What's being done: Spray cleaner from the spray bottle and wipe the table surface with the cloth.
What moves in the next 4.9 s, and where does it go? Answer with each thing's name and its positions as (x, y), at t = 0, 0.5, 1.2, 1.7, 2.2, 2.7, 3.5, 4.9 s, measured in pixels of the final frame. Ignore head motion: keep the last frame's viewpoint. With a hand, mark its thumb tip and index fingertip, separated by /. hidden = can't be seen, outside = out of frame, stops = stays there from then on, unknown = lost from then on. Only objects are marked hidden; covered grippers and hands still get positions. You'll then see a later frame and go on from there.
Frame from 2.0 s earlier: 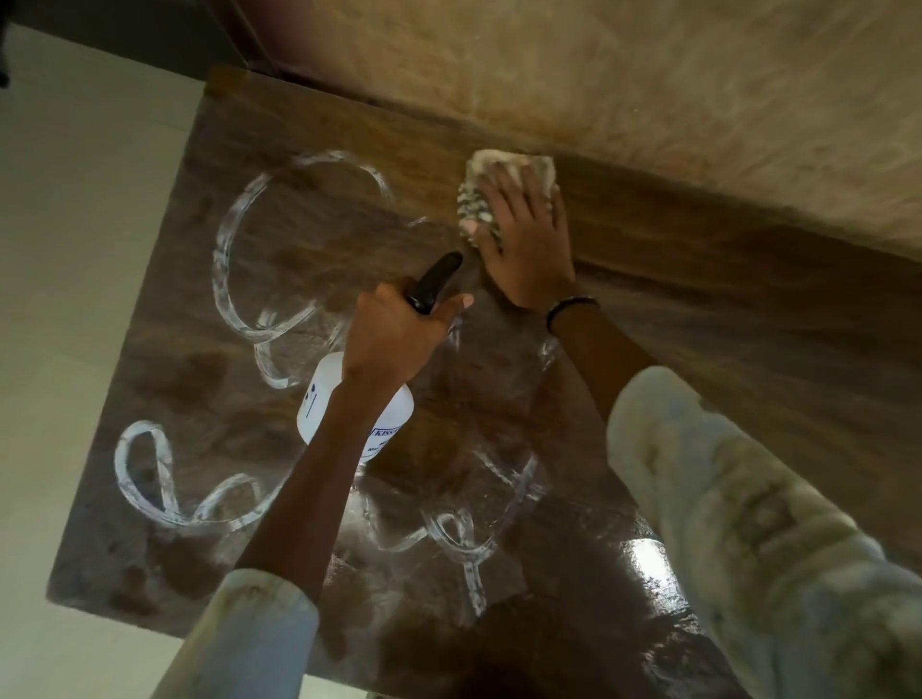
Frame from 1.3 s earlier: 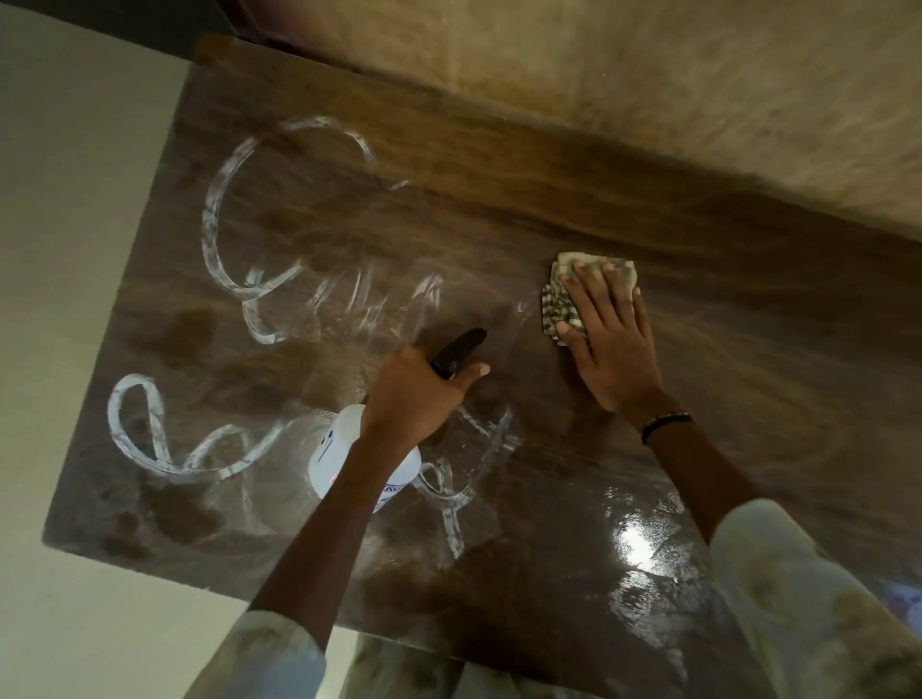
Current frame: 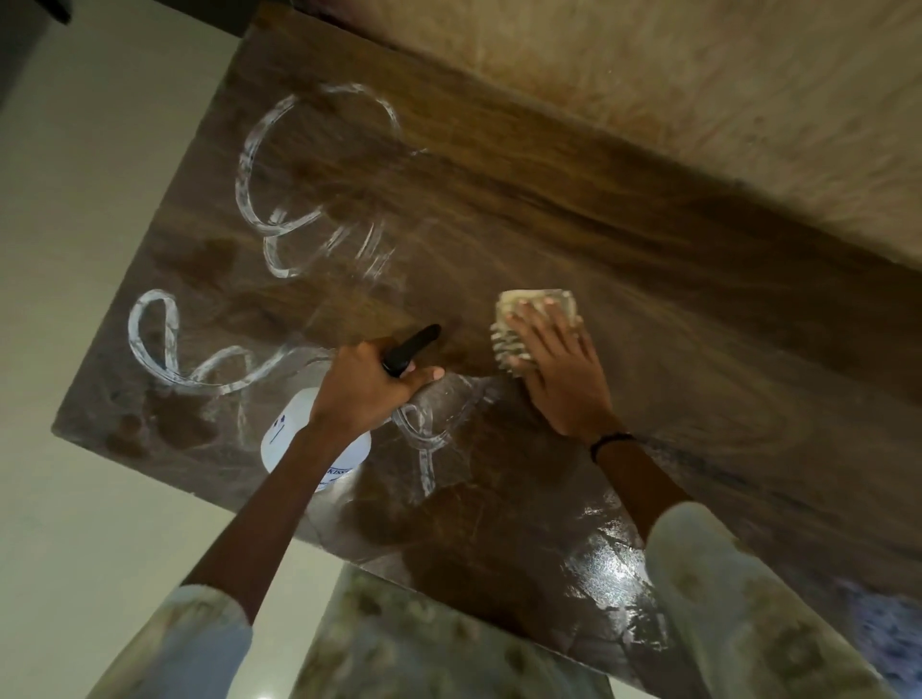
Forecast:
white spray bottle with black trigger: (331, 419) (320, 483) (274, 481) (259, 490) (248, 544) (257, 609) (212, 642) (179, 648)
folded checkered cloth: (533, 329) (536, 383) (502, 404) (470, 447) (430, 456) (502, 484) (502, 484) (355, 526)
left hand: (439, 369)/(409, 373) (428, 445)/(393, 446) (389, 443)/(362, 442) (376, 461)/(349, 460) (365, 528)/(342, 517) (370, 577)/(339, 568) (322, 589)/(300, 571) (270, 570)/(248, 581)
right hand: (521, 357)/(517, 316) (512, 407)/(519, 365) (490, 432)/(489, 387) (460, 478)/(459, 429) (416, 490)/(417, 442) (474, 506)/(492, 461) (473, 505)/(494, 460) (352, 569)/(340, 521)

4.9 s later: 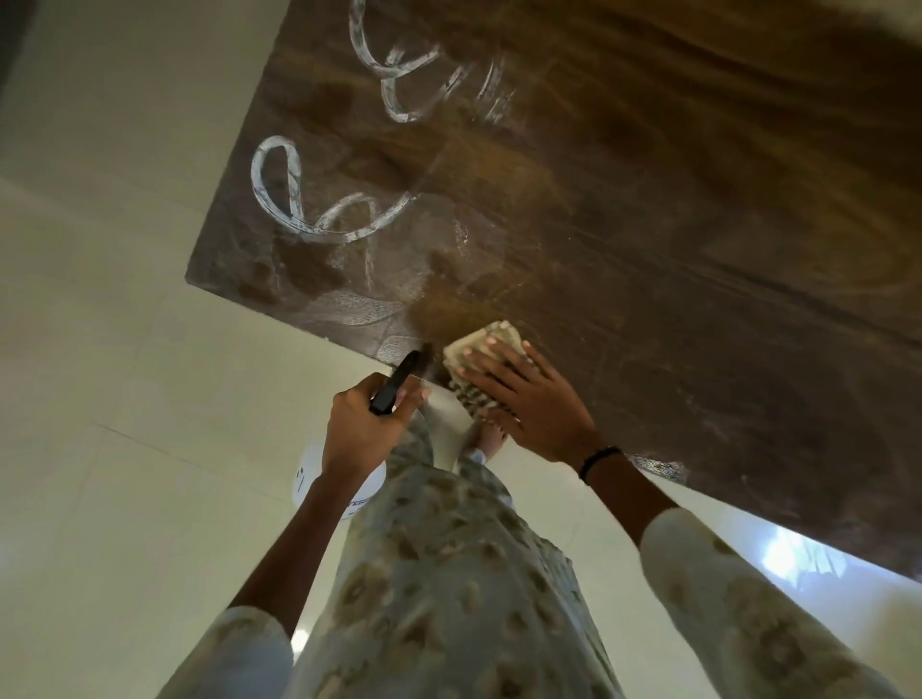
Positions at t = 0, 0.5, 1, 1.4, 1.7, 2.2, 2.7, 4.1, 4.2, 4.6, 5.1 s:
white spray bottle with black trigger: (347, 455) (307, 450) (284, 418) (278, 389) (291, 368) (340, 305) (310, 278) (385, 204) (393, 200) (386, 193) (379, 167)
folded checkered cloth: (486, 366) (494, 339) (389, 321) (429, 262) (398, 317) (512, 280) (528, 197) (570, 173) (570, 172) (565, 101) (552, 107)
left hand: (424, 389)/(395, 407) (388, 384)/(352, 404) (352, 342)/(330, 354) (346, 309)/(329, 323) (362, 294)/(345, 302) (446, 265)/(414, 277) (406, 217)/(379, 233) (487, 148)/(455, 170) (494, 138)/(459, 163) (481, 124)/(446, 148) (467, 96)/(435, 119)
right hand: (485, 404)/(470, 363) (486, 373)/(475, 328) (381, 362)/(369, 318) (408, 292)/(412, 250) (397, 354)/(385, 315) (488, 303)/(502, 262) (498, 216)/(519, 179) (549, 197)/(558, 158) (549, 197)/(559, 157) (535, 123)/(550, 82) (539, 140)/(534, 94)

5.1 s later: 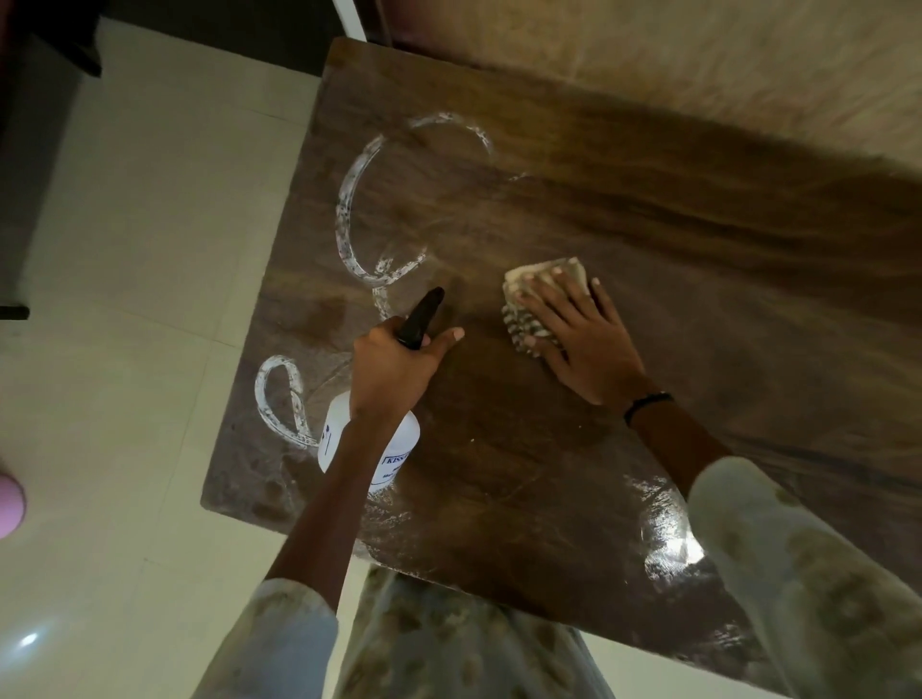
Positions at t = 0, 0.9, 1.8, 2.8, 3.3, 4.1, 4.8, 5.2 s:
white spray bottle with black trigger: (376, 414) (421, 307) (373, 271) (322, 245) (281, 239) (261, 220) (230, 218) (206, 217)
folded checkered cloth: (545, 303) (571, 251) (530, 194) (517, 154) (405, 132) (421, 138) (348, 101) (347, 67)
left hand: (457, 330)/(427, 345) (520, 232)/(479, 253) (473, 194)/(440, 212) (405, 154)/(374, 174) (359, 135)/(332, 156) (331, 118)/(308, 154) (303, 117)/(286, 150) (272, 108)/(266, 137)
right hand: (535, 336)/(525, 290) (555, 279)/(556, 235) (516, 226)/(510, 182) (500, 178)/(503, 138) (389, 166)/(389, 127) (412, 166)/(406, 127) (330, 132)/(326, 90) (322, 94)/(328, 50)

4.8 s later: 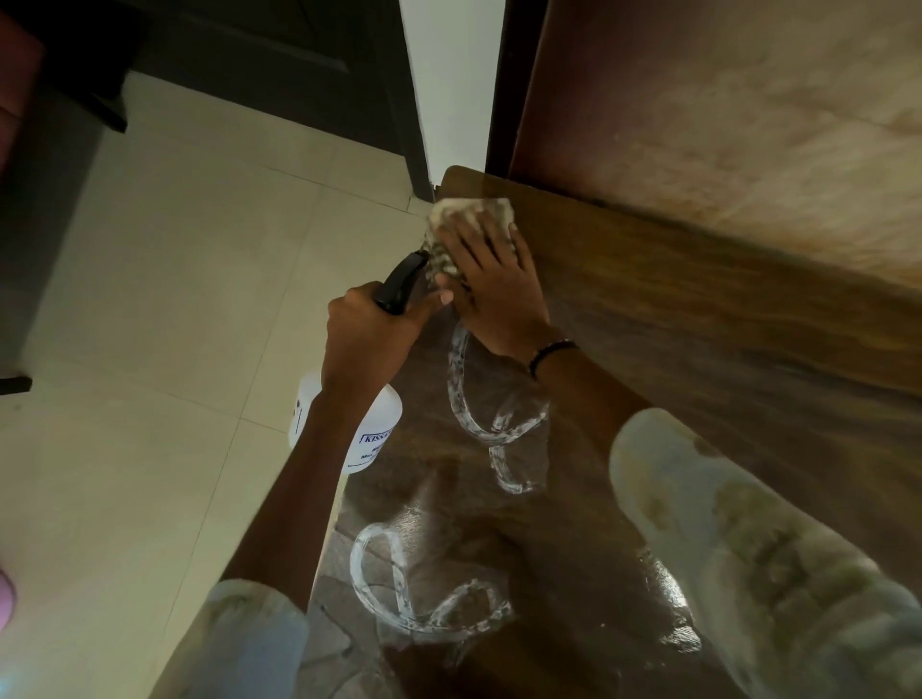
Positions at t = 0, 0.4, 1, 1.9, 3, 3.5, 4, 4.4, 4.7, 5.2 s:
white spray bottle with black trigger: (354, 395) (338, 407) (357, 480) (390, 554) (323, 560) (303, 558) (302, 578) (337, 629) (384, 669) (386, 695)
folded checkered cloth: (470, 241) (468, 203) (439, 277) (589, 382) (516, 394) (407, 344) (454, 353) (481, 427) (604, 458) (559, 478)
left hand: (448, 286)/(411, 306) (433, 295)/(397, 300) (448, 377)/(416, 395) (482, 449)/(454, 459) (409, 447)/(376, 470) (386, 442)/(358, 453) (391, 469)/(368, 450) (438, 524)/(406, 506) (493, 581)/(458, 571) (493, 601)/(452, 569)
right hand: (449, 274)/(444, 225) (439, 231)/(446, 182) (431, 311)/(413, 267) (559, 411)/(567, 359) (508, 429)/(495, 379) (389, 380)/(383, 330) (436, 387)/(433, 338) (475, 462)/(461, 413) (577, 484)/(586, 432) (532, 509)/(538, 453)

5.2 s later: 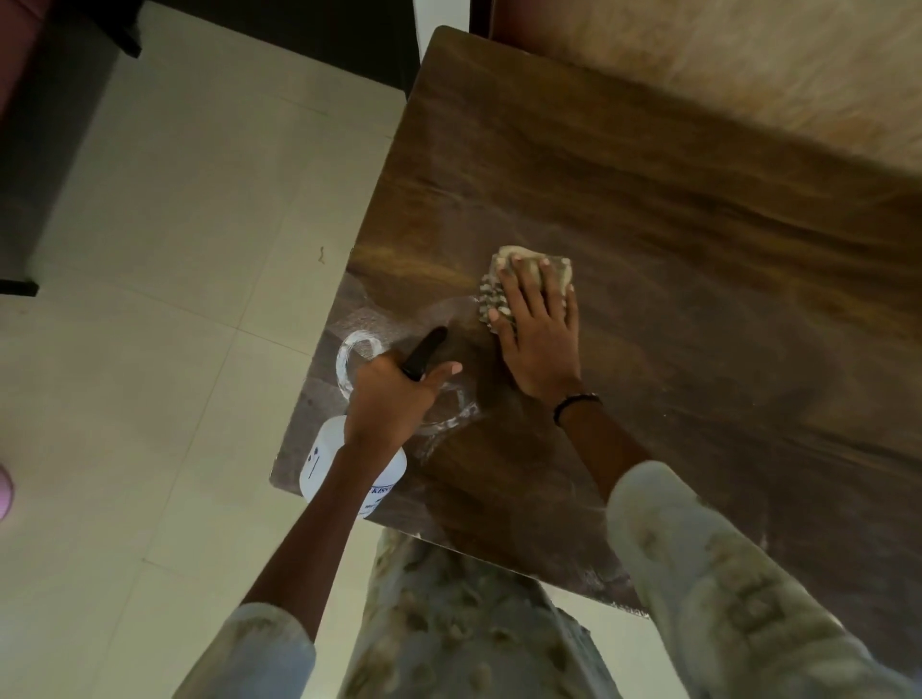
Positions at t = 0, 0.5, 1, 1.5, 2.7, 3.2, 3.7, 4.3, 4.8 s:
white spray bottle with black trigger: (363, 444) (350, 438) (341, 463) (302, 509) (250, 504) (292, 556) (301, 600) (261, 624) (233, 614)
folded checkered cloth: (524, 287) (537, 308) (514, 358) (471, 306) (341, 356) (483, 387) (450, 423) (400, 432) (371, 405)
left hand: (460, 364)/(427, 361) (447, 356)/(415, 372) (434, 379)/(398, 390) (376, 411)/(348, 428) (336, 414)/(304, 435) (390, 495)/(364, 498) (393, 519)/(363, 518) (341, 531)/(308, 557) (305, 515)/(276, 541)
right hand: (500, 312)/(507, 268) (524, 337)/(520, 293) (506, 392)/(495, 346) (448, 336)/(448, 292) (335, 400)/(320, 361) (459, 418)/(466, 371) (429, 457)/(427, 409) (380, 470)/(377, 424) (351, 441)/(348, 396)

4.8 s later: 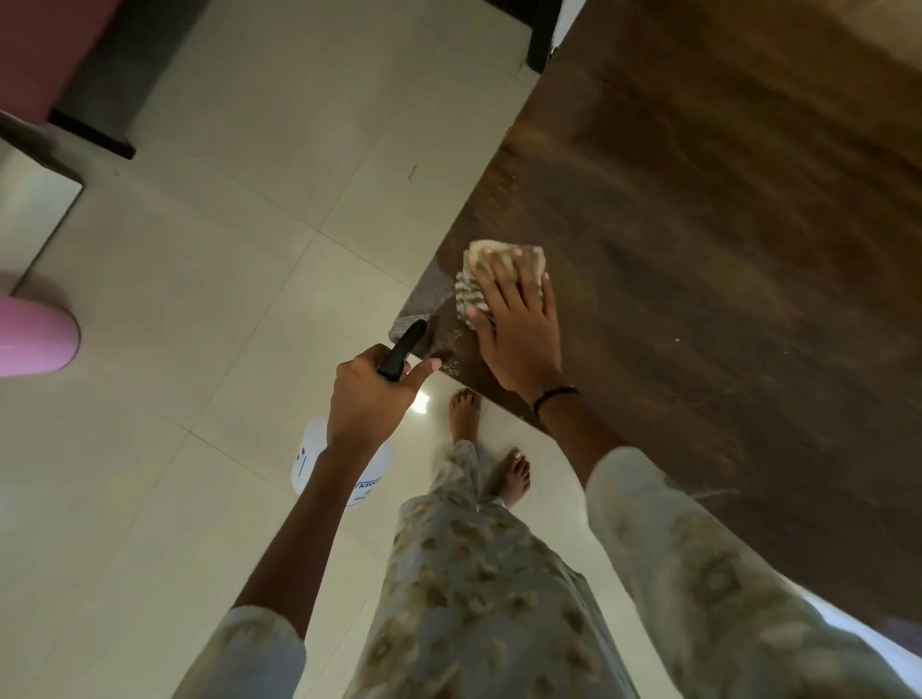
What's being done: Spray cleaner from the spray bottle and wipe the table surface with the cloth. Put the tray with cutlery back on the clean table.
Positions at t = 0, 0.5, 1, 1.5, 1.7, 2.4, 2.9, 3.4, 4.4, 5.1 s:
white spray bottle with black trigger: (350, 437) (352, 409) (432, 369) (441, 313) (446, 299) (462, 297) (453, 300) (453, 300) hidden hidden
folded checkered cloth: (500, 281) (498, 316) (595, 358) (547, 372) (570, 331) (523, 325) (516, 326) (516, 326) (516, 326) hidden
left hand: (436, 358)/(400, 380) (440, 334)/(405, 352) (523, 293)/(493, 289) (516, 277)/(493, 248) (492, 271)/(466, 229) (515, 289)/(460, 222) (478, 398)/(443, 383) outside outside outside
right hand: (477, 309)/(480, 267) (498, 347)/(485, 302) (566, 380)/(588, 339) (546, 404)/(536, 357) (547, 349)/(563, 307) (493, 351)/(508, 302) (683, 415)/(652, 393) outside outside outside

